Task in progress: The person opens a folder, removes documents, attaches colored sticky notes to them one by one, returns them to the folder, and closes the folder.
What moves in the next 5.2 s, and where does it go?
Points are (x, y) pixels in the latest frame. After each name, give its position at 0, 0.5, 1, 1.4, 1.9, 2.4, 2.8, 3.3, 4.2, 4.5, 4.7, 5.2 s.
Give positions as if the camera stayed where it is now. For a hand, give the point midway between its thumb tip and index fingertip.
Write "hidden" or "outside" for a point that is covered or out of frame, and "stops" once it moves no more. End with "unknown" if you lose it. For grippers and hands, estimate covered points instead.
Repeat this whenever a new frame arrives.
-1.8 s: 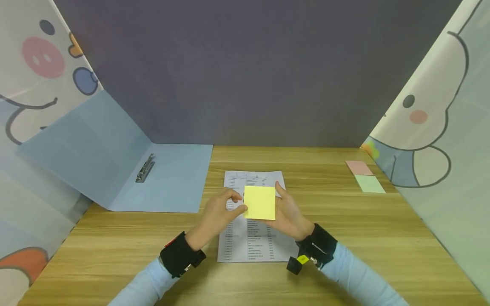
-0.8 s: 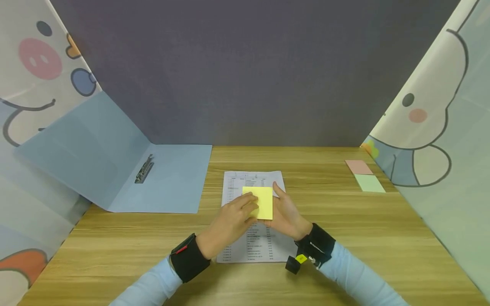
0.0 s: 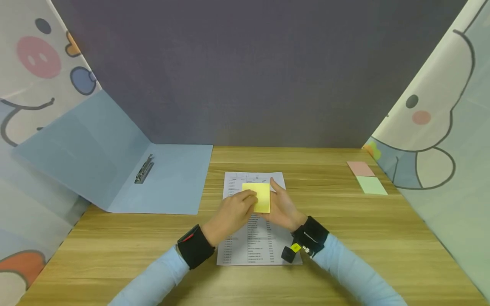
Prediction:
single yellow sticky note: hidden (256, 189) (255, 187) (257, 189) (258, 189) (254, 190) (255, 190) (252, 189) (248, 184) stops
left hand: (254, 206) (252, 199) (256, 200) (255, 201) (255, 197) (250, 190) (251, 194) (246, 195) (238, 190) stops
right hand: (260, 184) (257, 194) (254, 197) (254, 198) (254, 198) (253, 196) (253, 196) (254, 197) (255, 197) (256, 198) (256, 198) (267, 198)

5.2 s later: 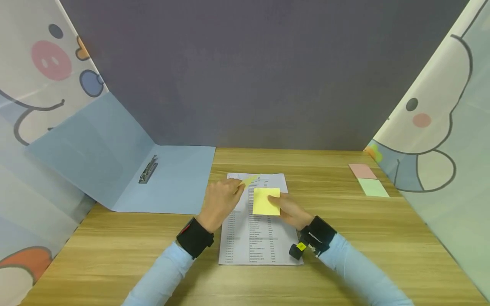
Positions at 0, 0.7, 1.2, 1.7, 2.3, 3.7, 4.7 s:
yellow sticky note pad: (266, 201) (308, 200) (334, 200) (329, 200) (335, 200) stops
single yellow sticky note: (248, 182) (252, 187) (253, 188) (253, 191) (253, 200) (255, 213) (253, 208)
left hand: (238, 190) (242, 193) (244, 194) (244, 197) (246, 205) (241, 201) (241, 200)

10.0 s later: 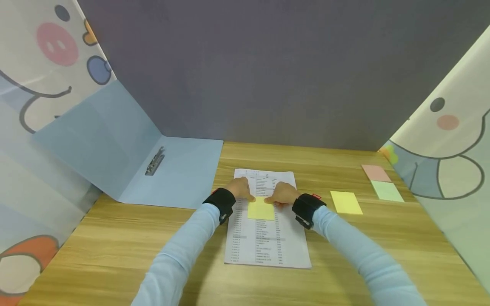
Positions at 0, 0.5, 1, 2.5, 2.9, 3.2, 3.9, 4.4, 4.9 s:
single yellow sticky note: (261, 208) (262, 207) (267, 206) (273, 210) stops
left hand: (251, 198) (253, 195) (250, 198) (249, 199) (248, 199) (246, 202) (248, 205) (253, 211) (257, 216)
right hand: (270, 206) (267, 199) (272, 200) (273, 202) (274, 202) (275, 203) (275, 202) (334, 184) (401, 190)

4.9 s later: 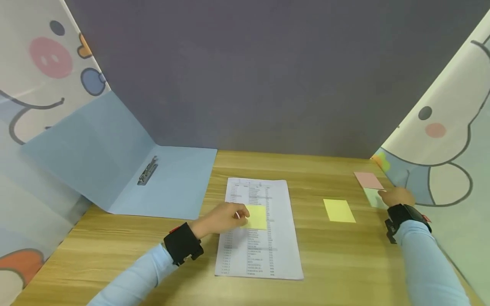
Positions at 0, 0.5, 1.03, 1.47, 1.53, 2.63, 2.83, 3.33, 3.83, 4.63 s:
green sticky note pad: (374, 198) (375, 196) (376, 199) (360, 190) (357, 188) (276, 217) (274, 215) (270, 212) (269, 215) (268, 218)
left hand: (247, 224) (244, 226) (245, 228) (244, 228) (244, 228) (263, 227) (265, 224) (263, 223) (264, 231) (263, 233)

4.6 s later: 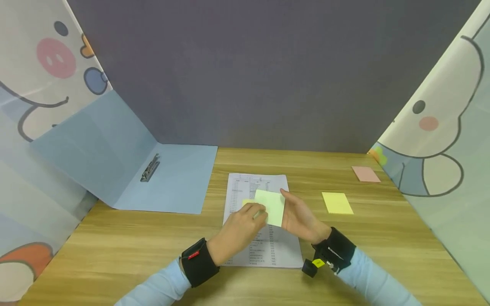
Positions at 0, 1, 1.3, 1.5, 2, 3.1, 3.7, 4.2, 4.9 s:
green sticky note pad: (270, 207) (267, 215) (267, 218) (268, 219) (267, 219) (264, 218) stops
left hand: (265, 225) (262, 218) (263, 218) (264, 220) (261, 221) (259, 214) (257, 214) (257, 213) (253, 210)
right hand: (273, 193) (265, 216) (261, 215) stops

